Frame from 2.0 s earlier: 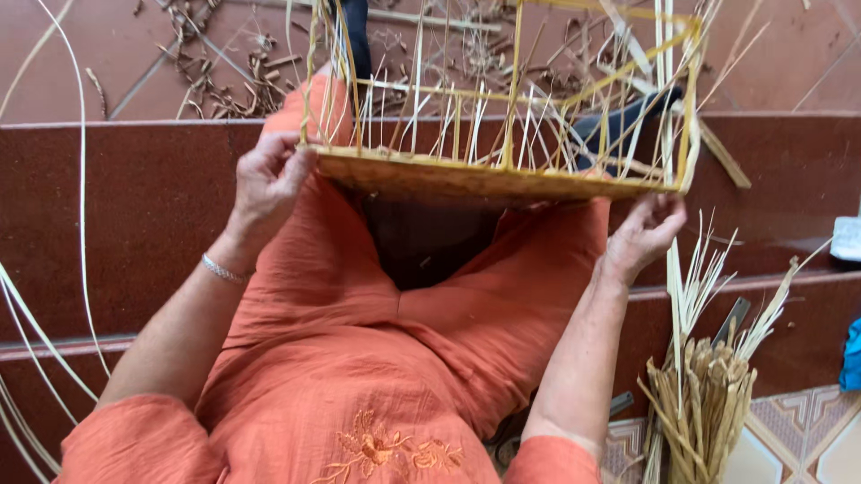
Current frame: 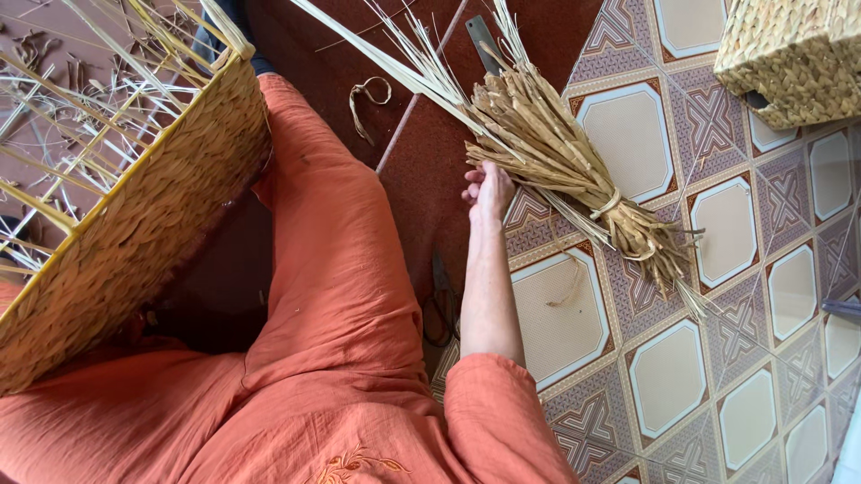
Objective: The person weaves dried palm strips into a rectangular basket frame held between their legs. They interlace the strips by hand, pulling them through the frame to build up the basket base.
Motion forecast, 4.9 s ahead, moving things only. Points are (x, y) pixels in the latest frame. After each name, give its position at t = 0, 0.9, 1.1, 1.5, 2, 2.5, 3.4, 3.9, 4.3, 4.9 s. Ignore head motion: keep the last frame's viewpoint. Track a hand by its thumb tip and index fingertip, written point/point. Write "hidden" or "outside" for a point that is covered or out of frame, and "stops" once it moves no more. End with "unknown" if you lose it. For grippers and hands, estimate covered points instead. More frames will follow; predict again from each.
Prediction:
yellow rectangular basket frame with woven base: (114, 168) (114, 168) (114, 168) (114, 168) (114, 168) (114, 168) (110, 133) (101, 128) (100, 128) (109, 122)
long tan dried palm strip: hidden (438, 237) (428, 230) (275, 210) (306, 236) (295, 282) (117, 321) (100, 331) (97, 329) (110, 321)
tied bundle of dried palm strips: (572, 168) (514, 196) (524, 188) (455, 155) stops
right hand: (485, 150)/(475, 156) (488, 243)/(466, 245) (567, 217)/(533, 217) (516, 214)/(505, 224) (290, 241)/(278, 259) (378, 106)/(364, 116) (140, 324)/(126, 305) (128, 323)/(80, 338) (132, 324)/(81, 331) (165, 319)/(101, 318)

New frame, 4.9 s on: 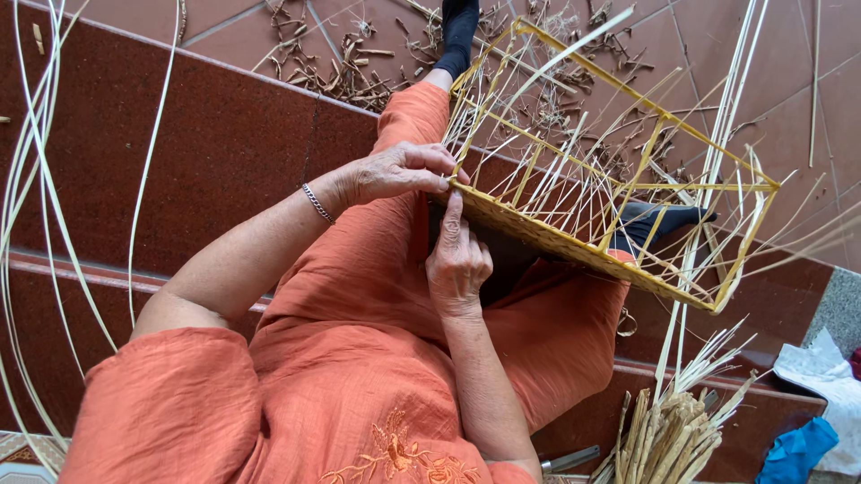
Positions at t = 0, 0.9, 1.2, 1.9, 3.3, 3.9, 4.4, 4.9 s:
long tan dried palm strip: (452, 192) (457, 214) (458, 208) (450, 199) (452, 207) (440, 218) (447, 192) (460, 193)
left hand: (444, 188)/(466, 183) (444, 190)/(458, 177) (455, 200)/(464, 182) (442, 201)/(462, 196) (452, 193)/(449, 191) (454, 192)/(451, 188) (439, 149)/(438, 155) (459, 177)/(475, 174)
right hand: (450, 224)/(460, 191) (462, 215)/(457, 214) (470, 213)/(462, 222) (463, 198)/(449, 204) (460, 199)/(444, 211) (450, 205)/(436, 206) (450, 212)/(466, 177) (464, 212)/(465, 186)

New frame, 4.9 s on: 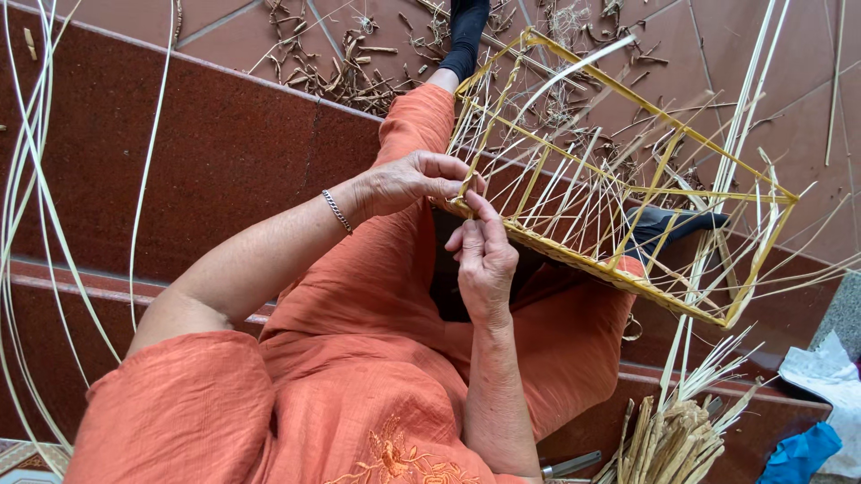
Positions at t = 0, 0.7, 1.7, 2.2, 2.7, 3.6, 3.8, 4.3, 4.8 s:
long tan dried palm strip: (464, 202) (456, 213) (472, 315) (573, 346) (468, 372) (316, 234) (295, 223) (290, 216) (327, 244)
left hand: (463, 186)/(480, 182) (418, 201)/(422, 196) (442, 212)/(455, 206) (451, 209)/(463, 201) (449, 211)/(462, 193) (451, 188)/(459, 181) (456, 200)/(460, 189) (460, 192)/(467, 187) (462, 187)/(475, 190)
right hand: (468, 222)/(469, 195) (460, 225)/(468, 220) (485, 384)/(477, 364) outside/(680, 465) (499, 325)/(473, 352) (456, 213)/(456, 219) (453, 209)/(455, 221) (452, 210)/(464, 226) (453, 218)/(465, 208)

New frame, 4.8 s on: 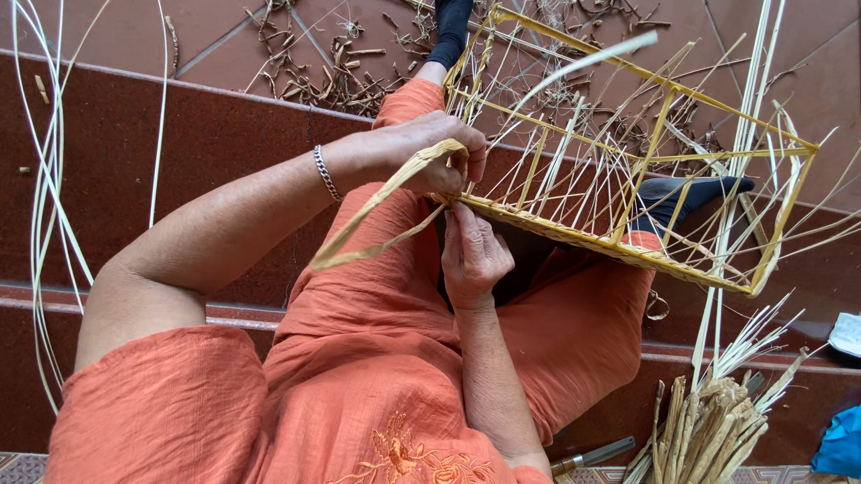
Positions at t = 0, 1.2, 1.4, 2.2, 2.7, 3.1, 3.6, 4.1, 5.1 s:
long tan dried palm strip: (330, 249) (362, 222) (388, 275) (421, 293) (410, 263) (323, 257) (429, 218) (453, 209) (457, 228)
left hand: (458, 178)/(471, 180) (458, 194)/(463, 184) (466, 190)/(473, 179) (463, 183)/(459, 172) (454, 195)/(478, 173) (441, 192)/(481, 157) (443, 196)/(441, 176) (442, 199)/(441, 187) (460, 209)/(467, 191)
right hand: (451, 211)/(461, 200) (450, 222)/(456, 201) (453, 223)/(455, 208) (451, 220)/(455, 200) (453, 215)/(469, 206) (451, 208)/(465, 206) (451, 274)/(447, 271) (455, 237)/(470, 217) (433, 234)/(452, 206)

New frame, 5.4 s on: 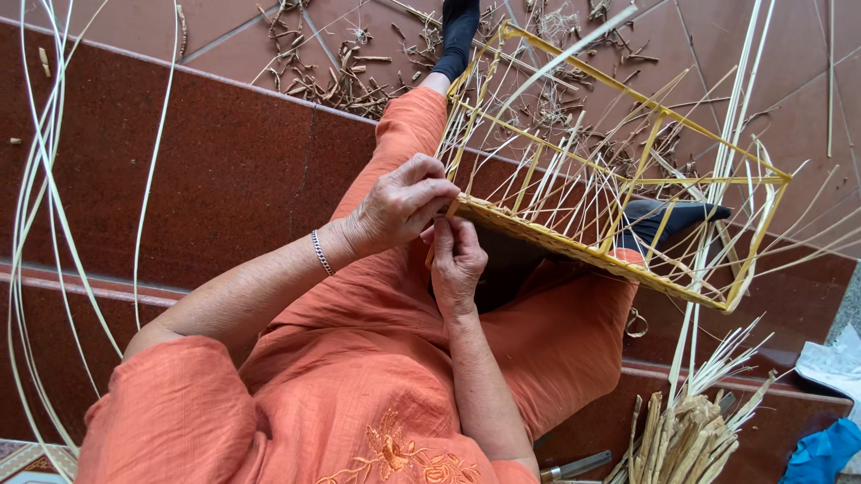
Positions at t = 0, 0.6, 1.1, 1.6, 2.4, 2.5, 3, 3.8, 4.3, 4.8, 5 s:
long tan dried palm strip: (447, 218) (436, 237) (444, 245) (430, 224) (579, 328) (603, 329) (473, 335) (413, 240) (450, 253) (528, 257) (521, 241)
left hand: (447, 203)/(453, 190) (448, 207)/(458, 194) (445, 206)/(456, 198) (447, 205)/(454, 195) (446, 205)/(456, 199) (444, 205)/(455, 198) (450, 228)/(471, 212) (452, 186)/(456, 175) (457, 191)/(467, 185) (457, 203)/(465, 188) (457, 204)/(464, 194)
right hand: (435, 221)/(435, 215) (459, 208)/(470, 202) (456, 227)/(468, 228) (417, 226)/(421, 225) (614, 387)/(621, 367) (677, 423)/(686, 400) (511, 335)/(495, 345) (448, 223)/(456, 209) (448, 234)/(457, 210) (449, 227)/(453, 203) (451, 226)/(457, 208)

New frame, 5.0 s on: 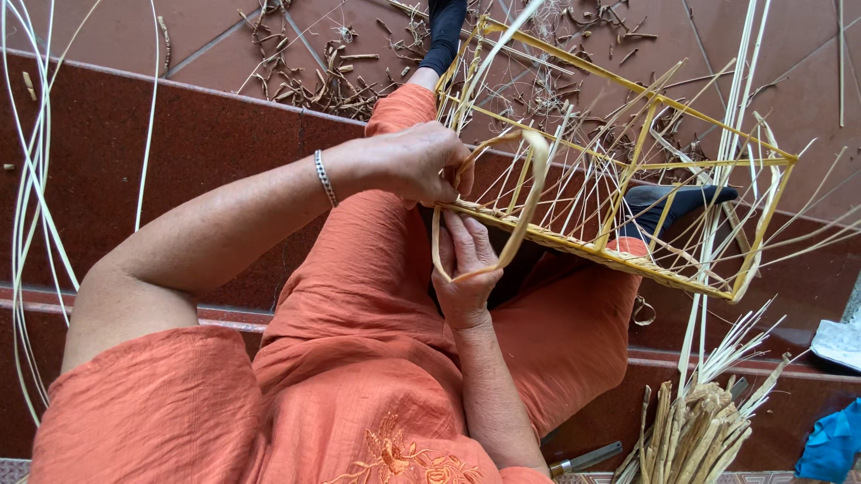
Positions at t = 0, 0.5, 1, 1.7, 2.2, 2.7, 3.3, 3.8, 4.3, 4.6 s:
long tan dried palm strip: (518, 239) (393, 239) (412, 259) (451, 238) (442, 229) (430, 240) (550, 315) (521, 365) (360, 236) (384, 210)
left hand: (451, 205)/(458, 194) (447, 204)/(471, 189) (443, 204)/(454, 194) (430, 204)/(464, 185) (442, 218)/(452, 195) (433, 212)/(443, 203) (427, 201)/(459, 182) (426, 200)/(432, 167) (438, 158)/(450, 147) (468, 179)/(479, 175)
right hand: (446, 228)/(450, 210) (441, 213)/(449, 213) (449, 217)/(448, 217) (462, 277)/(471, 261) (438, 238)/(438, 239) (420, 253)/(424, 263) (606, 373)/(601, 363) (580, 368)/(568, 378) (467, 250)/(467, 237) (457, 240)/(466, 214)

